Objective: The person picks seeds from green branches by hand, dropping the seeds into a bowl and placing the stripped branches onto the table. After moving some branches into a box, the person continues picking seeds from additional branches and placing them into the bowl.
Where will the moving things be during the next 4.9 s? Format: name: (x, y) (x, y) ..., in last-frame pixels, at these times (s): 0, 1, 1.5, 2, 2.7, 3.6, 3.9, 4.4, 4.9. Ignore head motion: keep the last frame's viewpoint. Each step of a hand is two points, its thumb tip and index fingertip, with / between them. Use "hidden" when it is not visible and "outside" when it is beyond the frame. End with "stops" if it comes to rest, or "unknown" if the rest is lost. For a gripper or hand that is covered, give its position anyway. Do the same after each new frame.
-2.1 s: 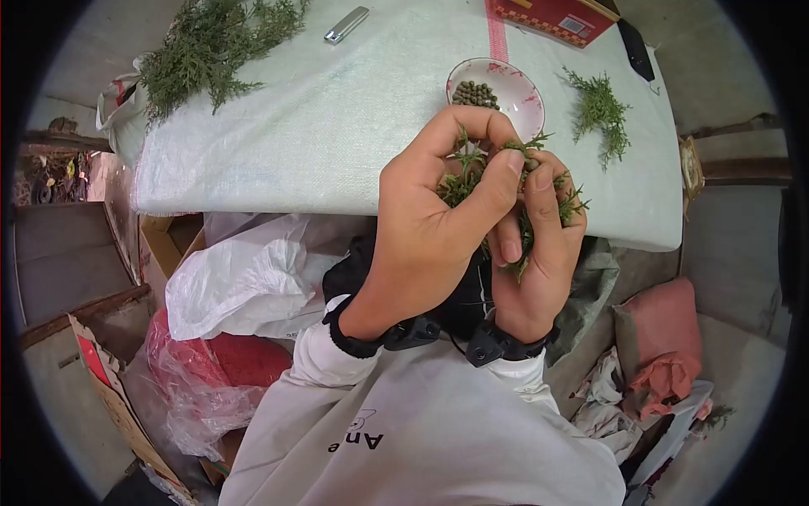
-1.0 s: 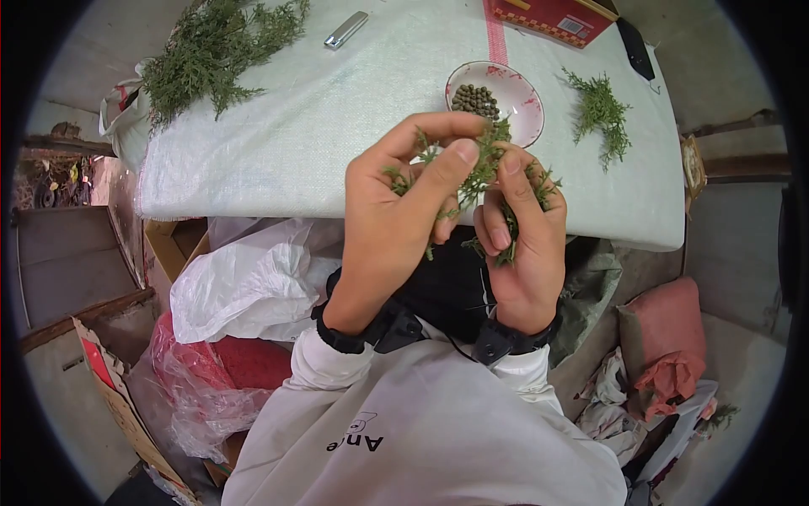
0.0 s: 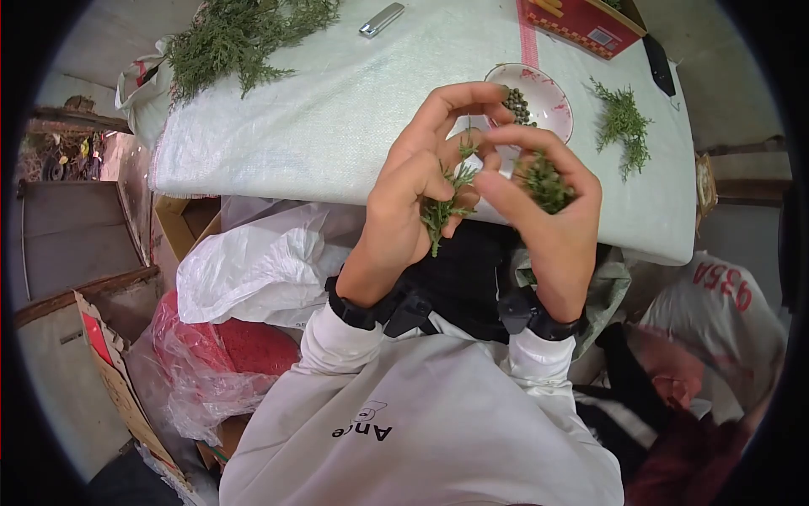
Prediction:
green cypress sprig bunch: (442, 202) (451, 149) (466, 170) (398, 144) (396, 149) (458, 180) (485, 188) (502, 214) (505, 211)
green cypress sprig bunch: (544, 183) (581, 164) (597, 159) (579, 100) (568, 107) (586, 217) (606, 232) (592, 249) (591, 244)
left hand: (449, 177)/(492, 95) (510, 137)/(508, 121) (488, 125)/(513, 150) (429, 133)/(439, 120) (425, 135)/(420, 131) (504, 183)/(501, 165) (531, 196)/(533, 172) (520, 181)/(512, 164) (554, 212)/(547, 198)
right hand: (501, 160)/(498, 149) (533, 136)/(530, 132) (554, 126)/(541, 117) (562, 97)/(563, 89) (550, 111)/(538, 95) (521, 197)/(544, 170) (547, 208)/(565, 183) (572, 222)/(567, 207) (564, 219)/(565, 196)

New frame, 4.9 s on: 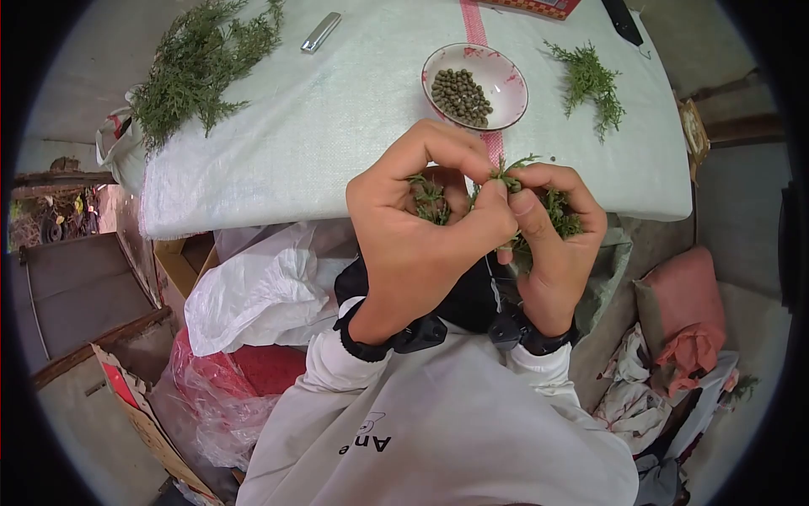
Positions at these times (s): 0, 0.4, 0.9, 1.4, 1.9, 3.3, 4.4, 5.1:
green cypress sprig bunch: (442, 200) (428, 200) (423, 199) (419, 195) (434, 201) (483, 188) (396, 154) (425, 152)
green cypress sprig bunch: (551, 218) (541, 210) (531, 208) (537, 207) (536, 212) (527, 212) (596, 129) (596, 129)
left hand: (498, 190)/(482, 177) (486, 184)/(465, 178) (475, 177)/(454, 175) (471, 172)/(459, 164) (476, 166)/(473, 160) (484, 166)/(495, 151) (369, 114)/(382, 70) (401, 144)/(413, 116)
right hand: (513, 195)/(512, 170) (500, 188)/(497, 165) (489, 183)/(487, 160) (493, 180)/(493, 160) (500, 184)/(504, 161) (508, 185)/(516, 161) (422, 168)/(423, 143) (441, 165)/(419, 171)

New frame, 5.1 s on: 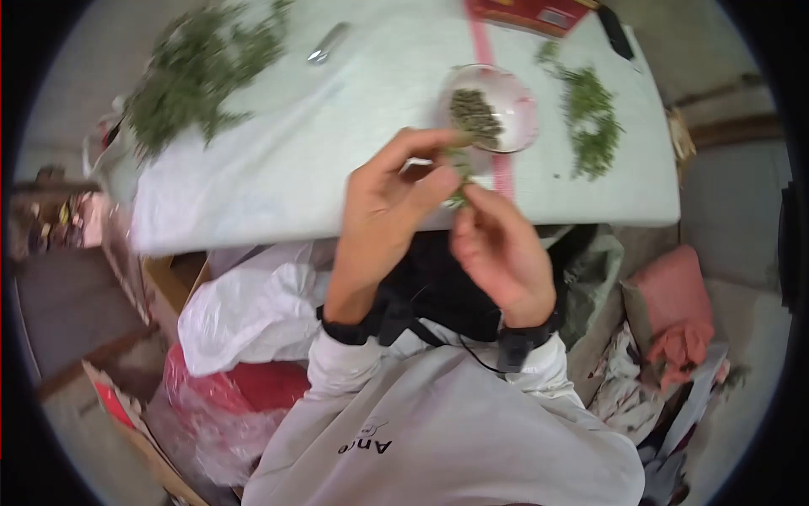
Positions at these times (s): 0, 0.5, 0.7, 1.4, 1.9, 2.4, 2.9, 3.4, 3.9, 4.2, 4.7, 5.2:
green cypress sprig bunch: (455, 177) (431, 164) (426, 161) (579, 179) (584, 156) (576, 148) (598, 160) (531, 140) (461, 128) (415, 121) (374, 114) (374, 97)
green cypress sprig bunch: (594, 145) (594, 145) (611, 148) (643, 184) (647, 190) (631, 196) (612, 194) (585, 167) (545, 149) (516, 137) (506, 113) (487, 115)
left hand: (436, 170)/(447, 142) (421, 140)/(435, 152) (416, 136)/(428, 147) (609, 186)/(597, 183) (601, 176)/(588, 174) (605, 168)/(588, 167) (634, 180)/(600, 180) (586, 147)/(548, 159) (538, 137)/(485, 149) (501, 124)/(443, 139) (462, 104)/(402, 127) (446, 97)/(411, 109)
right hand: (468, 189)/(445, 194) (609, 144)/(643, 127) (612, 162)/(636, 144) (663, 196)/(643, 167) (663, 202)/(645, 172) (655, 208)/(636, 178) (633, 205)/(633, 178) (642, 174)/(626, 157) (602, 155)/(592, 132) (577, 128)/(562, 105) (575, 114)/(564, 91) (564, 113)/(548, 87)

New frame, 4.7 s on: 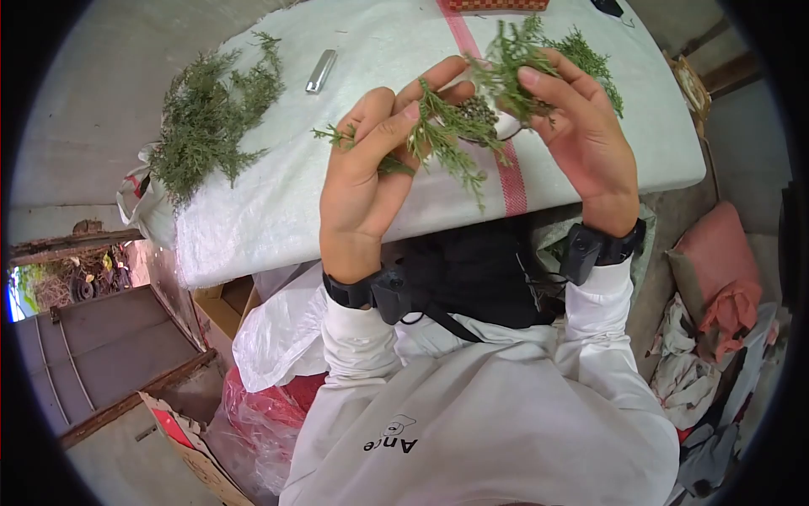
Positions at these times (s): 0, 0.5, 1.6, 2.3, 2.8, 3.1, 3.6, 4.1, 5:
green cypress sprig bunch: (344, 139) (344, 123) outside (339, 162) (383, 131) (378, 162) (558, 185) (577, 175) (568, 169)
green cypress sprig bunch: (478, 104) (463, 109) outside hidden hidden hidden hidden hidden hidden
small cypress sprig: hidden hidden hidden hidden hidden hidden (598, 133) (581, 126) hidden
small cypress sprig: hidden hidden hidden hidden hidden hidden (618, 95) (618, 95) (619, 124)
left hand: (420, 110)/(372, 144) (409, 106)/(379, 125) outside (378, 157)/(357, 175) (360, 122)/(404, 76) (381, 133)/(403, 130) (569, 154)/(571, 152) (593, 162)/(589, 157) (590, 149)/(584, 140)

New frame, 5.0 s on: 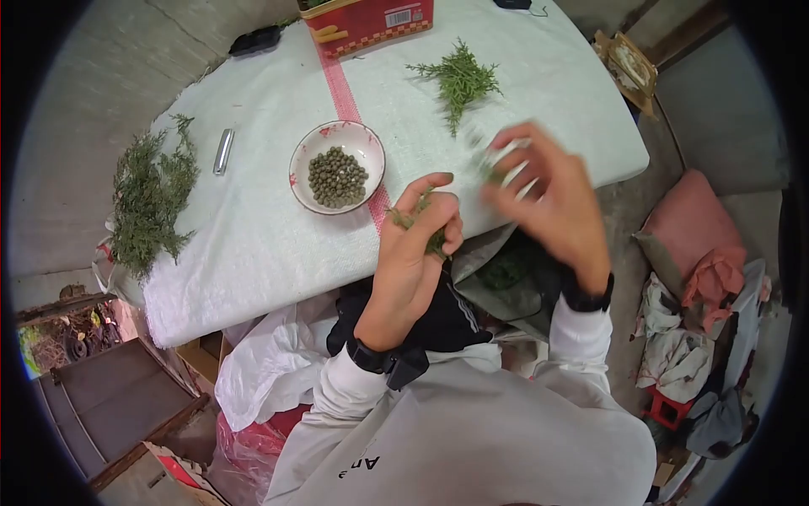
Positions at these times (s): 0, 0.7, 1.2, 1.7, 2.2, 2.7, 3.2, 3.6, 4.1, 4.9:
green cypress sprig bunch: (422, 225) (395, 225) (420, 222) (405, 245) (408, 220) (419, 251) (410, 270) (416, 234) (408, 213) (339, 253)
small cypress sprig: hidden hidden hidden hidden (506, 71) (466, 250) hidden hidden hidden hidden
small cypress sprig: hidden hidden hidden hidden hidden (471, 186) (471, 186) (461, 172) (443, 210) hidden
left hand: (443, 198)/(445, 185) (429, 209)/(421, 233) (434, 193)/(440, 183) (417, 209)/(424, 212) (457, 211)/(443, 186) (432, 216)/(446, 204) (430, 251)/(426, 233) (460, 228)/(441, 209) (424, 186)/(411, 186) (351, 224)/(360, 233)
right hand: (492, 194)/(497, 159) (485, 94)/(482, 84) (477, 242)/(454, 233) (479, 129)/(490, 130) (527, 113)/(525, 103) (503, 226)/(495, 212) (511, 170)/(490, 149) (492, 176)/(490, 155) (461, 230)/(467, 211) (396, 264)/(387, 247)

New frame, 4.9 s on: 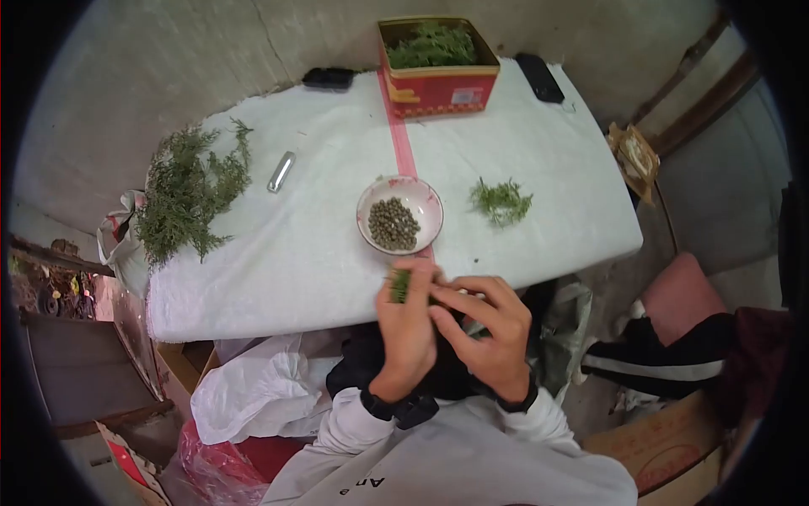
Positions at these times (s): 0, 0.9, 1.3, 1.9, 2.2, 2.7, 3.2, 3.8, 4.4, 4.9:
green cypress sprig bunch: (401, 285) (314, 307) (318, 305) (312, 292) (305, 289) (304, 210) (333, 166) (321, 163) (329, 170) (330, 167)
left hand: (417, 263)/(422, 271) (334, 284)/(349, 281) (340, 297)/(353, 298) (329, 284)/(329, 282) (319, 279)/(315, 280) (312, 182)/(314, 169) (343, 138)/(350, 131) (339, 146)/(341, 138) (345, 154)/(351, 148) (345, 151)/(348, 144)
right hand: (454, 298)/(453, 283) (359, 285)/(346, 273) (356, 302)/(343, 285) (417, 218)/(406, 205) (394, 225)/(391, 215) (398, 218)/(396, 213) (398, 220)/(395, 211) (379, 167)/(380, 154) (365, 159)/(372, 142) (385, 155)/(386, 145)

